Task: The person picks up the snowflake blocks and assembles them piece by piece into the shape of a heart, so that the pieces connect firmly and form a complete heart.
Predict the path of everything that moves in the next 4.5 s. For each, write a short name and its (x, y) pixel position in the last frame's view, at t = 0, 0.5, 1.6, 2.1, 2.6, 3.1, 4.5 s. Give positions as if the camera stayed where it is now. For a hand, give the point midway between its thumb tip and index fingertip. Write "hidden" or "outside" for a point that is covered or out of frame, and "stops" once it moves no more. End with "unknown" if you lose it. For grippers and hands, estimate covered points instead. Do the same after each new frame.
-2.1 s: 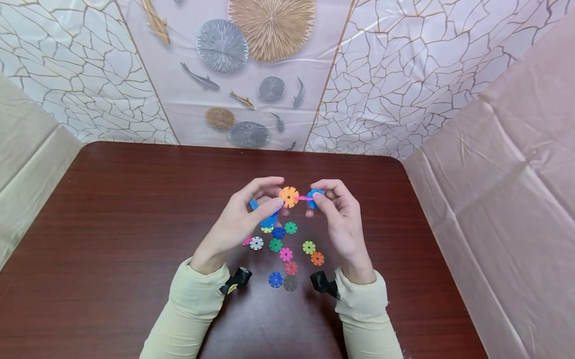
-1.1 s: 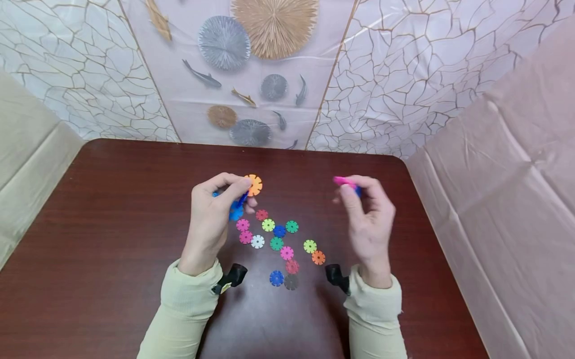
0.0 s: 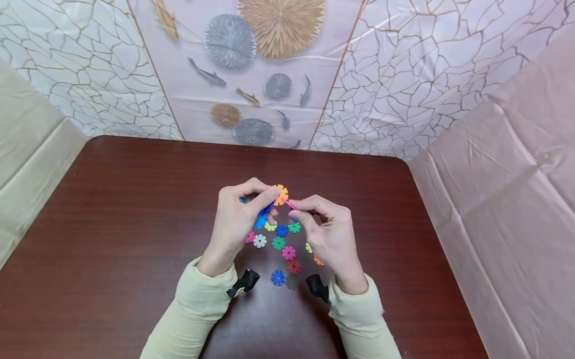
orange and blue snowflake block assembly: (279, 197) (278, 187) (264, 171) (264, 173) (259, 173) (253, 172) (259, 172)
pink and blue snowflake block pair: (293, 207) (298, 198) (284, 184) (282, 188) (279, 186) (273, 183) (282, 184)
green snowflake block: (295, 226) (295, 226) (295, 226) (295, 227) (292, 208) (291, 203) (293, 201)
left hand: (285, 192) (278, 177) (274, 175) (269, 173) (266, 177) (260, 163) (270, 170)
right hand: (295, 210) (309, 196) (311, 207) (301, 225) (300, 210) (301, 208) (295, 207)

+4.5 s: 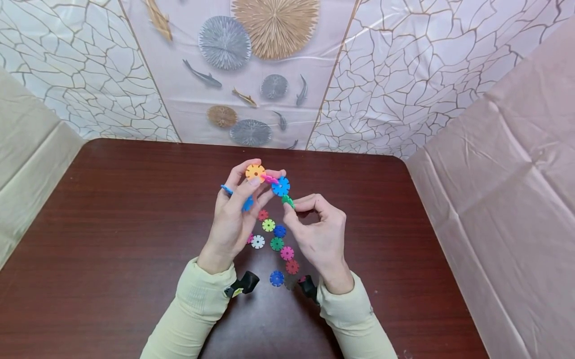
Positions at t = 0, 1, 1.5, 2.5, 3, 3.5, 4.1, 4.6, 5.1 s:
orange and blue snowflake block assembly: (254, 174) (258, 176) (256, 170) (236, 165) (236, 165) (242, 167) (244, 169) stops
pink and blue snowflake block pair: (278, 184) (281, 186) (278, 181) (260, 175) (259, 174) (264, 176) (267, 178) stops
green snowflake block: (288, 201) (291, 200) (285, 198) (269, 192) (269, 191) (272, 194) (276, 195) stops
lime yellow snowflake block: hidden hidden hidden (309, 249) (297, 225) (285, 211) stops
left hand: (265, 171) (270, 173) (278, 174) (265, 171) (264, 172) (269, 173) (272, 174) stops
right hand: (292, 208) (293, 204) (292, 204) (311, 238) (301, 226) (293, 213) stops

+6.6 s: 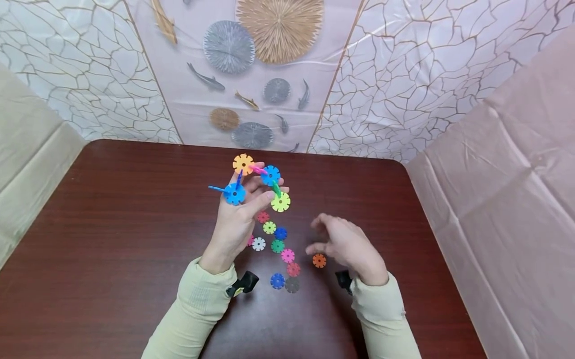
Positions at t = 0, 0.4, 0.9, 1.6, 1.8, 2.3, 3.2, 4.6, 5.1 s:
orange and blue snowflake block assembly: (243, 167) (242, 166) (241, 167) (241, 168) (242, 168) (241, 170) (244, 177) (232, 161) (232, 162)
pink and blue snowflake block pair: (267, 174) (266, 173) (266, 174) (265, 174) (266, 174) (266, 175) (268, 178) (258, 164) (257, 165)
green snowflake block: (277, 189) (275, 188) (275, 189) (276, 188) (277, 188) (278, 190) (282, 190) (270, 179) (270, 179)
lime yellow snowflake block: (280, 201) (279, 201) (280, 202) (281, 201) (283, 201) (283, 202) (288, 203) (276, 190) (277, 191)
dark orange snowflake block: (319, 260) (318, 262) (303, 247) (290, 217) (292, 216) (293, 217) (297, 213) (282, 204) (282, 204)
pink snowflake block: (287, 256) (287, 256) (287, 256) (287, 256) (287, 256) (287, 256) (287, 256) (287, 255) (283, 243)
left hand: (276, 179) (275, 180) (276, 181) (277, 180) (278, 181) (278, 182) (291, 190) (279, 178) (281, 179)
right hand: (313, 239) (324, 265) (311, 248) (296, 222) (297, 220) (298, 221) (300, 219) (294, 254) (290, 243)

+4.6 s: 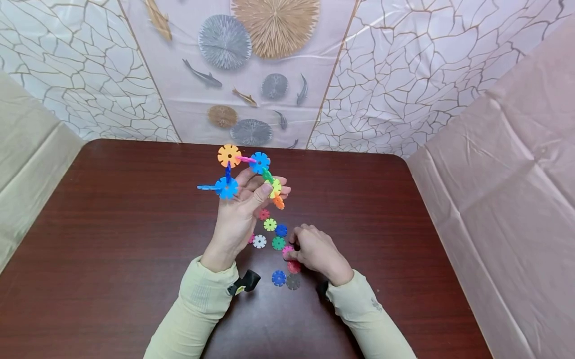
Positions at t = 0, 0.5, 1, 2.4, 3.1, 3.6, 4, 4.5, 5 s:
orange and blue snowflake block assembly: (229, 159) (228, 160) (226, 163) (233, 167) (236, 149) (233, 146) (235, 145) (209, 158) (209, 160)
pink and blue snowflake block pair: (255, 162) (255, 163) (252, 164) (258, 168) (259, 160) (254, 159) (254, 160) (232, 164) (233, 165)
lime yellow snowflake block: (274, 187) (275, 189) (274, 190) (281, 192) (270, 190) (262, 190) (259, 190) (251, 189) (252, 191)
dark orange snowflake block: (279, 202) (279, 202) (280, 203) (285, 205) (269, 205) (261, 204) stops
pink snowflake block: (287, 252) (283, 241) (287, 218) (287, 217) (269, 217) (260, 217) stops
red snowflake block: (294, 266) (294, 266) (294, 266) (294, 266) (294, 266) (292, 262) (275, 245) (268, 231) (268, 231)
left hand: (277, 175) (279, 176) (278, 176) (287, 182) (278, 177) (270, 175) (267, 175) (254, 169) (255, 171)
right hand: (294, 251) (290, 241) (295, 217) (295, 217) (294, 268) (295, 263) (281, 250) (278, 235) (276, 236)

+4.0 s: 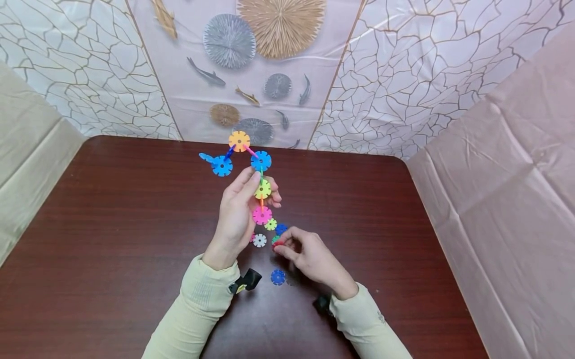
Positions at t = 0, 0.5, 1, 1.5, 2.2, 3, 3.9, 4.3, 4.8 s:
orange and blue snowflake block assembly: (239, 144) (213, 156) (213, 158) (215, 159) (233, 150) (260, 149) (228, 158) (239, 162) (242, 164)
pink and blue snowflake block pair: (258, 159) (237, 162) (237, 163) (239, 165) (252, 156) (250, 166) (218, 179) (228, 182) (230, 183)
green snowflake block: (261, 176) hidden hidden hidden (259, 171) (256, 183) (227, 199) (237, 203) hidden
lime yellow snowflake block: (262, 188) (255, 188) (255, 190) (259, 191) (264, 185) (259, 194) (236, 208) (242, 211) (243, 212)
dark orange snowflake block: (261, 202) (259, 201) (260, 203) (261, 205) (266, 199) (265, 207) (245, 221) (248, 224) (248, 226)
pink snowflake block: (261, 214) (264, 213) (265, 215) (265, 217) (270, 212) (271, 220) (254, 231) stops
red snowflake block: (279, 243) (274, 229) (273, 229) (274, 232) (275, 227) (277, 230) (260, 242) (261, 246) (256, 246)
left hand: (270, 174) (258, 168) (259, 170) (261, 172) (272, 169) (266, 172) (256, 165) (265, 170) (267, 174)
right hand: (282, 249) (281, 234) stops

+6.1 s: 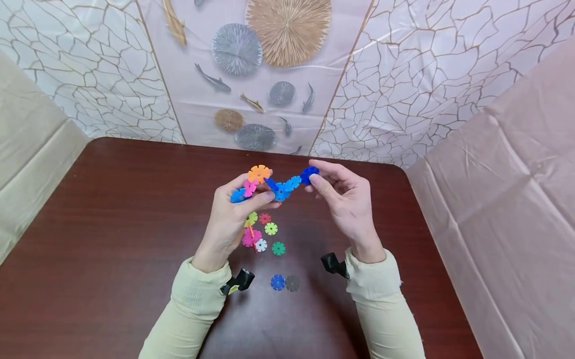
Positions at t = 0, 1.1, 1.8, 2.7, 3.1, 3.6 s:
orange and blue snowflake block assembly: (260, 176) (260, 176) (257, 172) (246, 167) stops
pink and blue snowflake block pair: (243, 192) (242, 192) (242, 191) (232, 185) (236, 195) (231, 187)
lime yellow snowflake block: (252, 218) (251, 219) (253, 219) (244, 219) (240, 221) (245, 221)
pink snowflake block: (252, 236) (252, 239) (257, 239) (258, 243) (251, 249) (258, 248)
red snowflake block: (254, 247) (255, 250) (261, 248) (265, 254) (258, 266) (266, 264)
dark blue snowflake block: (309, 176) (304, 180) (303, 174) (287, 159) (291, 163) (291, 164)
left hand: (278, 184) (276, 186) (274, 184) (263, 175) (261, 181) (268, 173)
right hand: (317, 171) (310, 175) (312, 167) (282, 243) (280, 246) (283, 236)

